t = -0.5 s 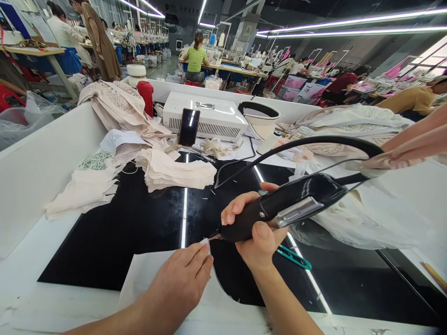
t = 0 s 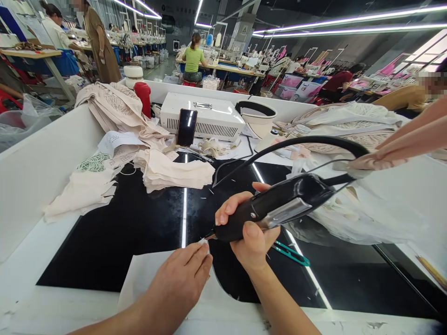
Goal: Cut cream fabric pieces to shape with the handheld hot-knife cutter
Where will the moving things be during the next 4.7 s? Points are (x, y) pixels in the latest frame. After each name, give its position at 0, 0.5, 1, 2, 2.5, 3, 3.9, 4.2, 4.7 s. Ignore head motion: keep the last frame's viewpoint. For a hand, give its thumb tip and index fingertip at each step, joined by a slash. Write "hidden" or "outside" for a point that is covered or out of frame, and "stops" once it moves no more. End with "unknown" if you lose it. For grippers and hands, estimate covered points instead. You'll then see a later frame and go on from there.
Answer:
black handheld hot-knife cutter: (274, 207) (268, 209) (263, 210) (330, 248) (323, 248) (335, 257) (333, 253) (297, 240) (313, 245)
cream fabric piece: (148, 274) (145, 276) (145, 275) (154, 255) stops
left hand: (205, 266)/(211, 255) (204, 267)/(209, 256) (203, 265)/(208, 255) (213, 281)/(216, 266) (210, 280)/(214, 267) (209, 281)/(214, 266) (202, 283)/(206, 269) (201, 281)/(207, 268) (199, 280)/(206, 269)
right hand: (245, 218)/(254, 186) (238, 223)/(248, 188) (236, 221)/(247, 188) (292, 265)/(300, 218) (284, 264)/(292, 219) (294, 275)/(299, 225) (289, 270)/(296, 220) (260, 254)/(270, 213) (273, 255)/(285, 217)

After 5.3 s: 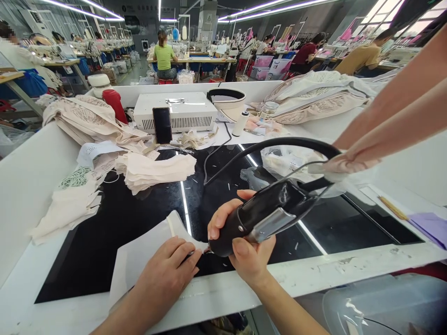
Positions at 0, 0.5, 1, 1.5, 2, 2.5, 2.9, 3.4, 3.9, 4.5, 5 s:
black handheld hot-knife cutter: (264, 216) (280, 214) (272, 195) (251, 186) (229, 180) (219, 180) (219, 185) (218, 198) (236, 194) (231, 202) (250, 212)
cream fabric piece: (148, 251) (147, 252) (171, 238) (172, 262) (165, 261) (164, 263) (165, 266) (166, 270) (173, 278) (161, 248) (159, 252)
left hand: (196, 263)/(201, 251) (195, 262)/(201, 252) (165, 248)/(178, 242) (174, 237)/(176, 239) (178, 240)/(183, 231) (178, 239)/(183, 231) (178, 240)/(190, 223) (180, 242)/(195, 224) (169, 253)/(176, 244) (158, 227)/(175, 221) (159, 229)/(172, 224)
right hand: (233, 238)/(240, 195) (247, 233)/(255, 193) (241, 208)/(254, 180) (221, 200)/(233, 189) (203, 198)/(214, 185) (196, 196)/(206, 184) (191, 205)/(202, 189) (186, 220)/(202, 206) (212, 213)/(215, 198) (207, 226)/(211, 203) (221, 233)/(222, 199)

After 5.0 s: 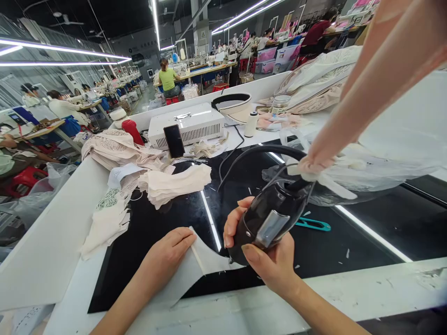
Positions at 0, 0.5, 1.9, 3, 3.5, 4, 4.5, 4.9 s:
black handheld hot-knife cutter: hidden (200, 180) (218, 194) (222, 208) hidden hidden hidden (228, 221)
cream fabric piece: (187, 268) (191, 266) (193, 267) (194, 268) (169, 266) stops
left hand: (184, 243)/(196, 237) (188, 245)/(199, 238) (193, 250)/(202, 244) (191, 257)/(203, 254) (212, 268)/(218, 265) (208, 274)/(217, 269) stops
right hand: (243, 242)/(240, 207) (196, 196)/(205, 188) (207, 206)/(217, 192) (205, 215)/(217, 203) (247, 240)/(254, 212) (233, 239)/(239, 208) (220, 231)/(227, 208) (212, 226)/(221, 208)

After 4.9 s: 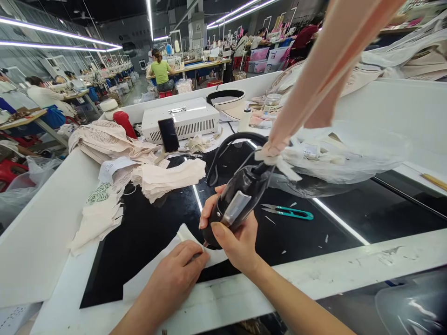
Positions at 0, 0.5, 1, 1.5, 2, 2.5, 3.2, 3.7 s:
black handheld hot-knife cutter: (237, 202) (260, 179) (340, 141) stops
cream fabric piece: (163, 259) (203, 254) (187, 206) (172, 174) (175, 173) hidden hidden hidden
cream fabric piece: hidden hidden hidden hidden hidden (116, 212) (117, 207) (180, 228)
left hand: (203, 262)/(213, 256) (204, 241)/(206, 245) (179, 176)/(181, 176) (157, 167)/(155, 168) (123, 190)/(124, 193) (116, 202)/(115, 206) (117, 202)/(125, 206) (159, 206)/(164, 212)
right hand: (210, 216)/(218, 199) (238, 208)/(251, 188) (195, 212)/(188, 217) (188, 162)/(182, 164) (180, 186)/(171, 185) (177, 211)/(171, 218) (162, 233)/(158, 227) (180, 212)/(182, 222)

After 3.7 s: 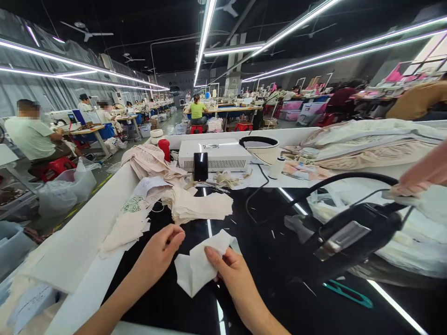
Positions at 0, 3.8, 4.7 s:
black handheld hot-knife cutter: (349, 238) (349, 238) (340, 281)
left hand: (185, 233)/(186, 240) (225, 323)/(232, 308) (240, 311)/(238, 319)
right hand: (206, 246)/(202, 257) (340, 253)/(438, 212) (305, 306)/(311, 244)

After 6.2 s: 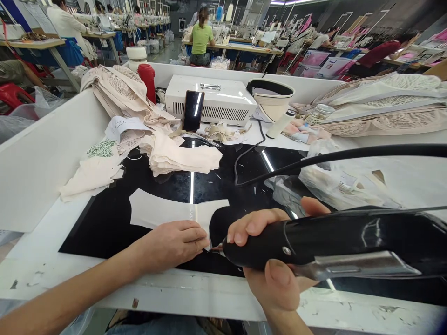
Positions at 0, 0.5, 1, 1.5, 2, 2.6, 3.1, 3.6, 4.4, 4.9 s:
black handheld hot-knife cutter: (335, 245) (337, 238) (337, 239) (334, 236) (384, 220) (340, 206) (324, 206) (325, 205) (319, 209) (317, 209)
cream fabric piece: (175, 212) (175, 212) (174, 212) (175, 212) (171, 224) (162, 224) (162, 223) (162, 222) (161, 222) (158, 221)
left hand: (202, 246)/(209, 246) (202, 247)/(209, 245) (202, 247)/(208, 246) (203, 247)/(209, 247) (195, 270)/(202, 265) (219, 230)/(223, 227) (220, 230)/(221, 232) (219, 228)/(222, 225) (218, 231)/(219, 233) (209, 234)/(217, 234)
right hand: (268, 251)/(307, 200) (276, 247)/(315, 198) (266, 237)/(307, 197) (262, 237)/(303, 197) (309, 221)/(354, 186) (282, 203)/(319, 194) (272, 207)/(314, 190) (275, 205)/(311, 189) (269, 211)/(309, 188) (269, 211)/(310, 186)

